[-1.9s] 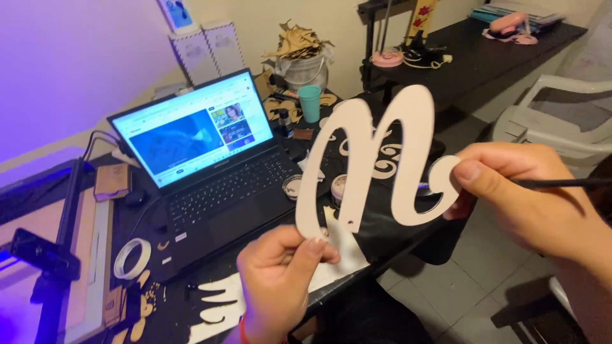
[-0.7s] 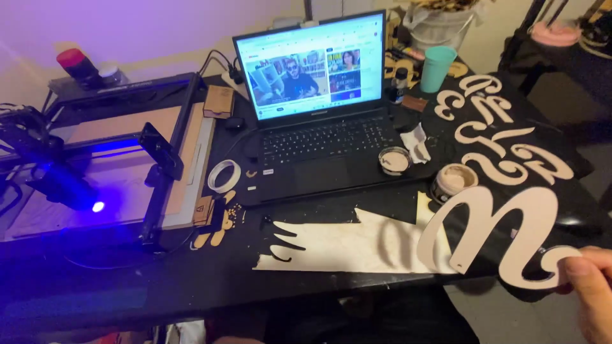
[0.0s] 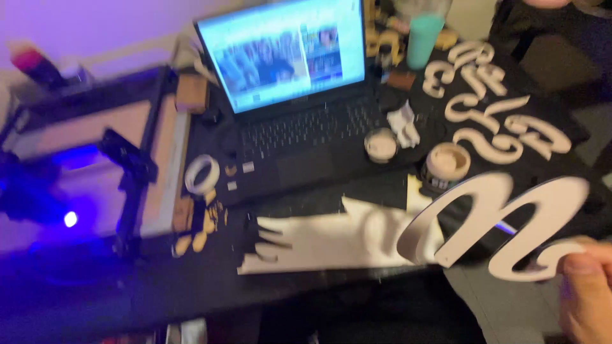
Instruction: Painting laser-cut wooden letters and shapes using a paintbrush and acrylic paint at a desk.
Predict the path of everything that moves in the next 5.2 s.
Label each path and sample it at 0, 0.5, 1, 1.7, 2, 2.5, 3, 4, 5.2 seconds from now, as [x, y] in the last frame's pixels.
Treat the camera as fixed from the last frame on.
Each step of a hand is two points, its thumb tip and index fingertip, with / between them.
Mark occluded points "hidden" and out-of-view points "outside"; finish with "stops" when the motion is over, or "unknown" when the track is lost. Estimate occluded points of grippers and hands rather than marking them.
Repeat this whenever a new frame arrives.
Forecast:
wooden cursive letter M: [490, 225] [393, 230] [338, 244] [377, 239] [375, 237] [382, 226] [385, 232] [386, 228] [373, 226]
black-handled paintbrush: [540, 247] [492, 271] [544, 257] [597, 251] [608, 225] [534, 137] [519, 151] [553, 136] [422, 250]
left hand: [496, 332]/[491, 309] [401, 279]/[405, 240] [329, 256]/[328, 226] [341, 258]/[347, 247] [341, 255]/[347, 248] [346, 256]/[352, 234] [350, 259]/[354, 238] [352, 262]/[356, 236] [334, 244]/[339, 232]
right hand: [577, 258]/[547, 259] [445, 229]/[429, 248] [585, 286]/[559, 278] outside outside [489, 141]/[499, 141] [483, 150]/[487, 152] [533, 131]/[536, 145] [409, 245]/[413, 243]

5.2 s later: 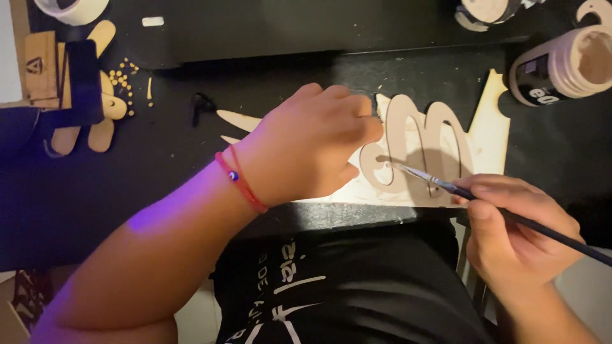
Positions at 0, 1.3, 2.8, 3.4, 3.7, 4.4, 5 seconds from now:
black-handled paintbrush: [497, 210] [494, 211] [479, 205] [469, 195] [479, 182] [472, 197] [483, 175]
left hand: [345, 164]/[358, 147] [362, 176]/[358, 147] [361, 211]/[350, 188] [379, 228]/[394, 201] [378, 230]/[390, 206] [375, 225]/[379, 208] [372, 223]/[378, 211]
right hand: [478, 197]/[480, 192] [470, 196]/[472, 192] [445, 197]/[449, 189] [431, 185]/[435, 177] [454, 174]/[456, 171] [435, 186]/[436, 181] [469, 178]/[471, 169]

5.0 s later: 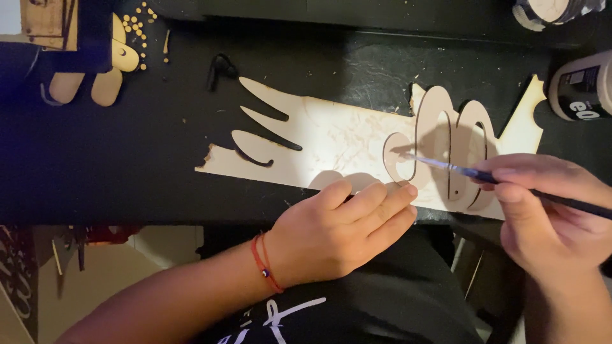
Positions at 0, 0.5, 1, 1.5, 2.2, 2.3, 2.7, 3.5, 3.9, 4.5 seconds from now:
black-handled paintbrush: [512, 184] [521, 171] [521, 139] [518, 126] [518, 134] [517, 127] [519, 125] [513, 90] [504, 98] [517, 119]
right hand: [496, 185]/[499, 176] [522, 165]/[526, 165] [490, 146]/[513, 132] [467, 129]/[490, 123] [463, 140]/[480, 137] [456, 137]/[475, 136] [475, 137]/[487, 127] [461, 107]/[483, 100] [444, 112]/[467, 105] [489, 125]/[505, 112]

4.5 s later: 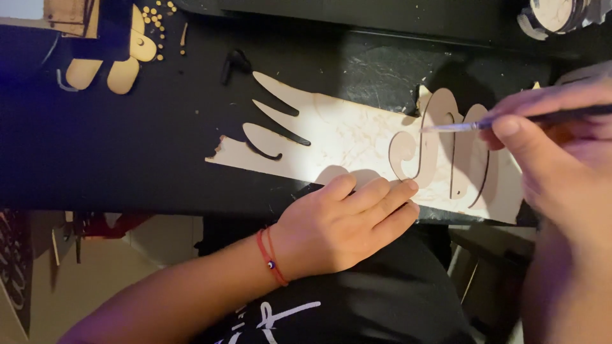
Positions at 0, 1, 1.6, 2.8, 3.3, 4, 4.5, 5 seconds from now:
black-handled paintbrush: [521, 119] [502, 171] [510, 189] [519, 163] [522, 164] [521, 158] [528, 142] [540, 123]
right hand: [495, 125]/[510, 113] [454, 174]/[463, 170] [451, 184]/[457, 184] [461, 166]/[473, 172] [477, 165]/[486, 171] [462, 159]/[471, 169] [476, 146]/[490, 154] [491, 132]/[508, 130]

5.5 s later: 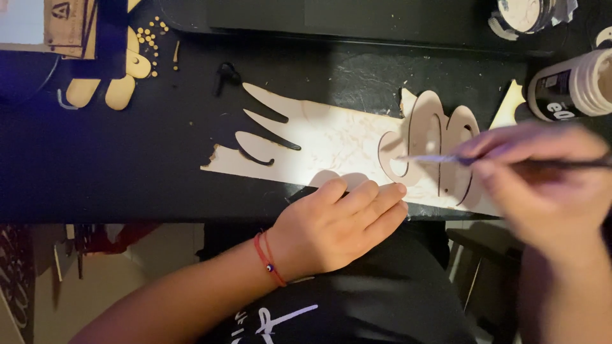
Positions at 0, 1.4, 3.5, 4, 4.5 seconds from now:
wooden cursive letter M: [432, 149] [432, 149] [445, 138] stops
black-handled paintbrush: [512, 161] [488, 209] [546, 224] [546, 232] [546, 240]
left hand: [388, 219]/[393, 203] [384, 219]/[391, 207] [376, 159]/[378, 135] [386, 299]/[363, 308] [404, 129]/[418, 121]
right hand: [472, 164]/[486, 160] [445, 198]/[444, 204] [551, 242]/[558, 245] unknown

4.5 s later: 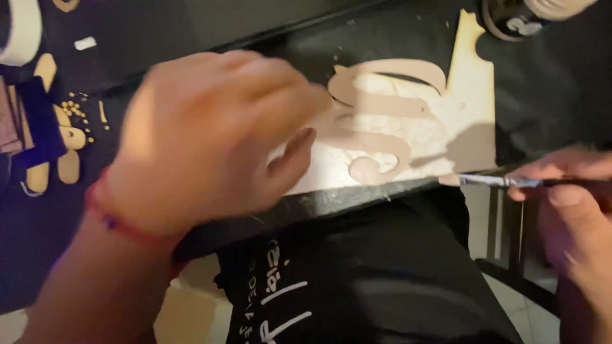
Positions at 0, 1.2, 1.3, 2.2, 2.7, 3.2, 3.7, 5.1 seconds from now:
black-handled paintbrush: [545, 183] [494, 161] [494, 162] [498, 158] [494, 148] [503, 142] [496, 153] [501, 229]
right hand: [559, 186]/[558, 172] [463, 162]/[482, 162] [462, 162]/[481, 162] [469, 155]/[489, 154] [454, 154]/[470, 148] [484, 133]/[499, 153] [455, 141]/[468, 159] [457, 197]/[473, 208]

